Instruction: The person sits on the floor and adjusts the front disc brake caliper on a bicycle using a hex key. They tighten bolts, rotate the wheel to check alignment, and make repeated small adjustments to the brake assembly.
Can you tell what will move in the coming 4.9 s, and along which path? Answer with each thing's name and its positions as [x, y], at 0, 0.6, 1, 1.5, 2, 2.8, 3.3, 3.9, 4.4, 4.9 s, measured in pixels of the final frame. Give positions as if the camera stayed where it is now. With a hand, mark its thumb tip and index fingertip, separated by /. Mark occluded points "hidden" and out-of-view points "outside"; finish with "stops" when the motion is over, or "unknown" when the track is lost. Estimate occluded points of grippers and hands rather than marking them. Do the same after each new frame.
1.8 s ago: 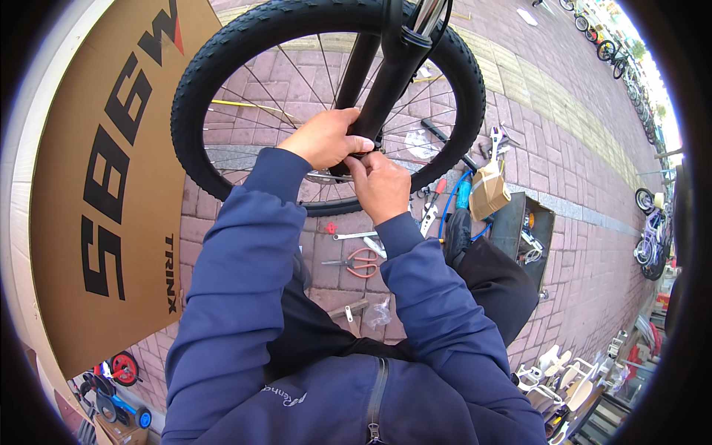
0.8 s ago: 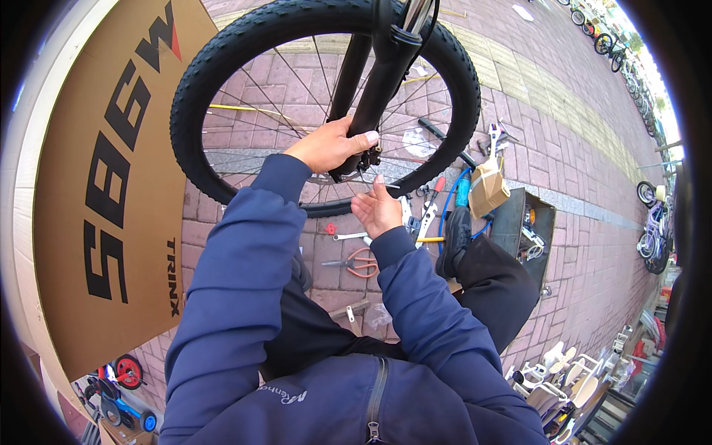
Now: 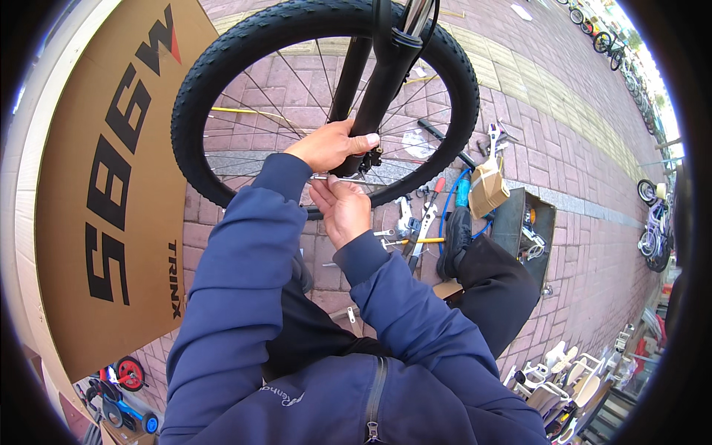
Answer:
silver hex key: [339, 179] [377, 176] [396, 174] [349, 174] [396, 151] [347, 185] [344, 185] [346, 181] [364, 175] [379, 165]
right hand: [333, 175]/[333, 178] [345, 164]/[354, 170] [401, 179]/[405, 173] [312, 176]/[304, 173] [385, 153]/[400, 145] [324, 187]/[312, 187] [347, 178]/[339, 179] [356, 177]/[347, 177] [362, 176]/[356, 182] [373, 182]/[374, 184]

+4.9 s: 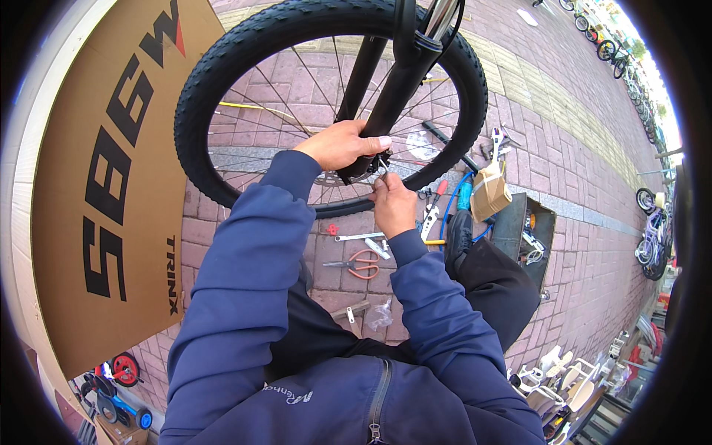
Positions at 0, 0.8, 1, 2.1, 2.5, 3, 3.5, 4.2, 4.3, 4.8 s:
silver hex key: [384, 166] [368, 175] [346, 180] [346, 170] [406, 158] [352, 180] [373, 150] [391, 140] [426, 146] [311, 209]
left hand: [390, 141]/[377, 146] [392, 141]/[379, 146] [388, 134]/[377, 147] [372, 110]/[379, 136] [373, 113]/[381, 137] [370, 113]/[378, 133] [374, 114]/[378, 140] [365, 112]/[375, 137] [365, 115]/[373, 138] [360, 114]/[369, 134]
right hand: [378, 182]/[378, 184] [351, 190]/[381, 171] [343, 189]/[377, 163] [329, 193]/[329, 178] [418, 170]/[422, 139] [342, 196]/[338, 187] [370, 176]/[365, 146] [391, 141]/[395, 132] [417, 146]/[420, 140] [328, 194]/[319, 197]

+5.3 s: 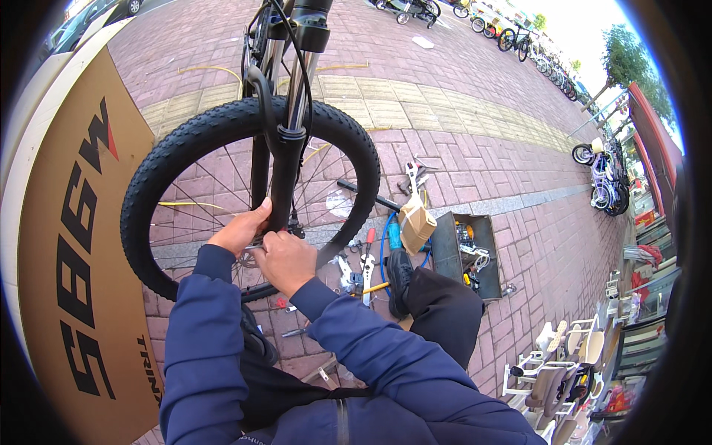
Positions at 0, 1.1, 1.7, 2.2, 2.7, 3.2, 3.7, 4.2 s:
silver hex key: [255, 247] [292, 256] [275, 247] [271, 242] [320, 227] [303, 235] [297, 244] [277, 240]
right hand: [257, 249]/[268, 245] [290, 257]/[286, 266] [266, 252]/[261, 254] [273, 245]/[292, 245] [324, 212]/[319, 226] [302, 241]/[317, 235] [295, 238]/[292, 257] [297, 236]/[283, 238]

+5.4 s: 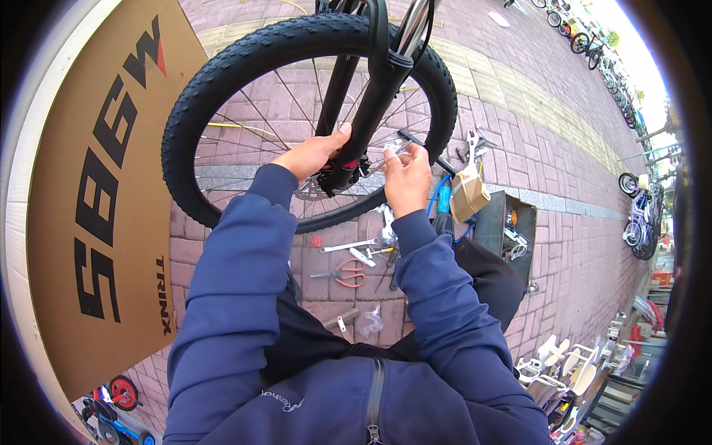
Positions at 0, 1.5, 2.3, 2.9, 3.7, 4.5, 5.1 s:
silver hex key: [389, 157] [350, 174] [355, 188] [354, 186] [360, 181] [359, 185] [358, 189]
left hand: [345, 124]/[358, 150] [343, 133]/[344, 155] [348, 128]/[344, 151] [352, 131]/[347, 155] [358, 130]/[351, 157] [361, 131]/[351, 156] [356, 133]/[349, 157]
right hand: [388, 150]/[403, 146] [347, 178]/[354, 190] [354, 197]/[358, 195] [355, 194]/[362, 195] [365, 196]/[367, 194] [362, 191]/[370, 185] [352, 194]/[357, 203]

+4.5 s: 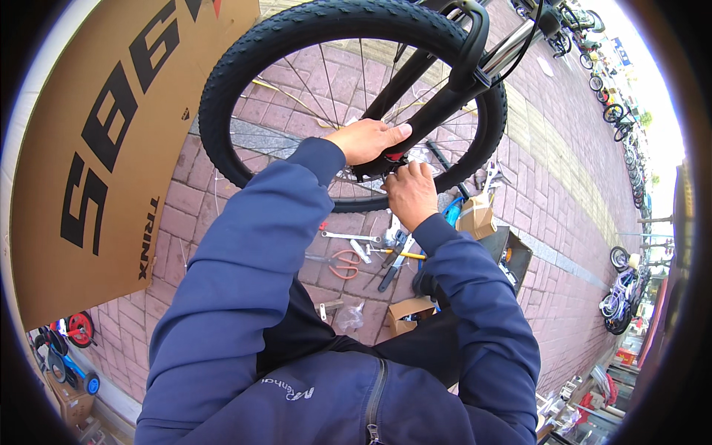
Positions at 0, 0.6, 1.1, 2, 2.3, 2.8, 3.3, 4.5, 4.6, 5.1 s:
bicycle front wheel with black knobby tire: [354, 109] [354, 109] [354, 109] [359, 129] [360, 128] [363, 129] [361, 127] [357, 117] stops
left hand: [411, 129]/[389, 150] [406, 129]/[387, 151] [403, 111]/[386, 109] [344, 64]/[290, 49] [342, 66]/[287, 50] [348, 69]/[289, 47] [326, 51]/[283, 22] [404, 163]/[392, 157] [407, 163]/[393, 157] [416, 117]/[408, 98]
right hand: [386, 187]/[396, 183] [374, 187]/[375, 197] [375, 189]/[379, 195] [387, 191]/[372, 197] [388, 193]/[372, 195] [390, 193]/[361, 199] [382, 192]/[377, 190] [386, 192]/[386, 193] [386, 191]/[386, 192] [383, 189]/[382, 196]

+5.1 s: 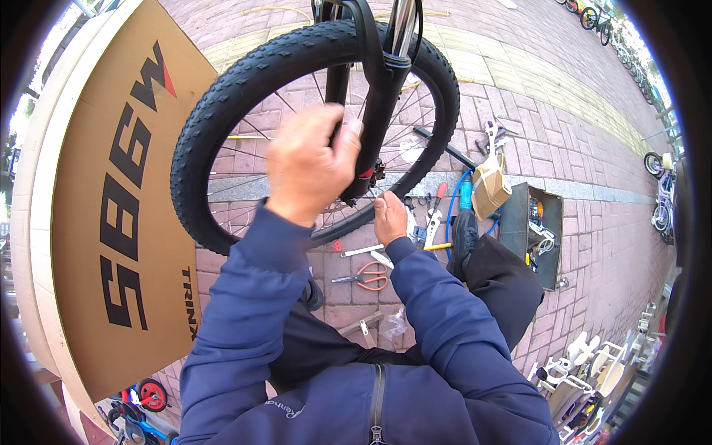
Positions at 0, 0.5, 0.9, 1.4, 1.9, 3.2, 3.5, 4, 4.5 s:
silver hex key: [373, 192] [376, 196] [375, 198] [374, 192] [378, 182] [377, 177] [374, 180] [377, 184] [380, 183]
left hand: [342, 129]/[326, 115] [234, 108]/[200, 121] [227, 112]/[195, 124] [231, 102]/[199, 112] [348, 141]/[332, 130] [381, 151]/[368, 163] [297, 101]/[283, 90] [220, 91]/[200, 106] [229, 90]/[207, 111]
right hand: [374, 197]/[379, 203] [379, 200]/[379, 205] [378, 201]/[372, 211] [373, 200]/[373, 196] [375, 189]/[378, 191] [378, 183]/[384, 187] [377, 185]/[380, 190] [380, 186]/[377, 200] [382, 186]/[371, 198]

